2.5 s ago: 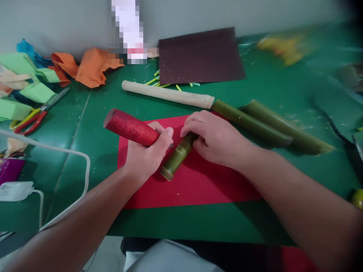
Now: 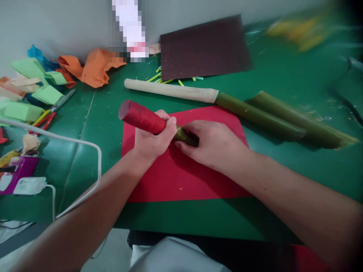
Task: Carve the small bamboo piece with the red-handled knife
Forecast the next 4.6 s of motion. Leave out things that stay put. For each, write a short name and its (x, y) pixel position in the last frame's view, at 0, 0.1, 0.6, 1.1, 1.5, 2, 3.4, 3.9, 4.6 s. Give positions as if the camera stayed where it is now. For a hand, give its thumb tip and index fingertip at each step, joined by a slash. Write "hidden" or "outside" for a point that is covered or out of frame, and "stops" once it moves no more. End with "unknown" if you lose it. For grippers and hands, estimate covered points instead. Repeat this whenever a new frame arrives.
red-handled knife: (147, 121) (146, 121) (147, 122) (132, 131) (137, 120) (152, 125) (151, 120) (156, 123) (154, 126)
small green bamboo piece: (181, 134) (181, 135) (181, 136) (178, 141) (174, 146) (180, 155) (179, 152) (181, 152) (187, 156)
left hand: (173, 118)/(172, 131) (174, 117)/(172, 129) (174, 120)/(172, 133) (170, 118)/(166, 128) (171, 123)/(168, 134) (183, 126)/(178, 137) (178, 121)/(175, 132) (184, 124)/(176, 136) (184, 125)/(176, 138)
right hand: (181, 142)/(185, 140) (180, 142)/(185, 140) (180, 142)/(185, 139) (178, 151)/(185, 138) (195, 146)/(179, 138) (199, 136)/(180, 141) (191, 127)/(180, 135) (189, 115)/(183, 119) (185, 120)/(184, 127)

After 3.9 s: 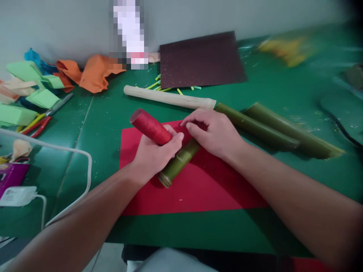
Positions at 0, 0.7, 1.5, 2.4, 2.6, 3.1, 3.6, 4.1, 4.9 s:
left hand: (184, 133)/(176, 145) (184, 134)/(176, 146) (186, 129)/(177, 145) (184, 123)/(177, 141) stops
right hand: (188, 124)/(182, 127) (184, 128)/(183, 134) (179, 123)/(172, 122) (170, 120)/(189, 135) (170, 120)/(185, 135) (171, 121)/(187, 134) stops

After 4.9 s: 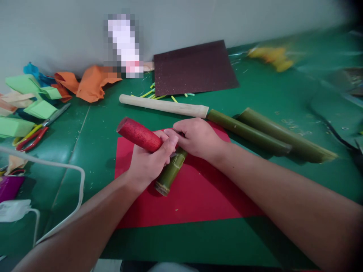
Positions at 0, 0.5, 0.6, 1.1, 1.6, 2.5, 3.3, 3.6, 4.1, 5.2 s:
left hand: (176, 134)/(170, 152) (178, 140)/(173, 151) (176, 140)/(172, 151) (171, 144)/(167, 155) (170, 143)/(167, 154) (168, 141)/(166, 154) (171, 139)/(169, 149) (175, 139)/(170, 151) (176, 138)/(171, 150) (170, 142)/(167, 153)

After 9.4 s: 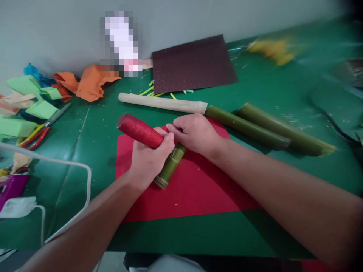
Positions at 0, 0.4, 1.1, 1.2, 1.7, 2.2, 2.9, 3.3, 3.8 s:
left hand: (173, 134)/(169, 142) (171, 134)/(167, 145) (168, 140)/(164, 151) (168, 141)/(164, 152) (165, 131)/(165, 142) (171, 133)/(168, 144) (171, 135)/(169, 146) (170, 135)/(168, 144) (170, 133)/(168, 143)

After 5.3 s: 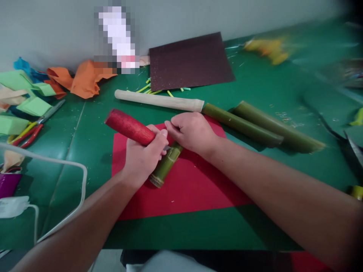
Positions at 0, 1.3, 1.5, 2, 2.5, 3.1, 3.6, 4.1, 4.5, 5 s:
left hand: (165, 130)/(163, 141) (168, 133)/(166, 143) (167, 132)/(166, 143) (165, 134)/(164, 145) (163, 140)/(161, 151) (162, 135)/(162, 145) (167, 134)/(167, 144) (166, 132)/(165, 143) (167, 134)/(166, 143) (165, 135)/(164, 146)

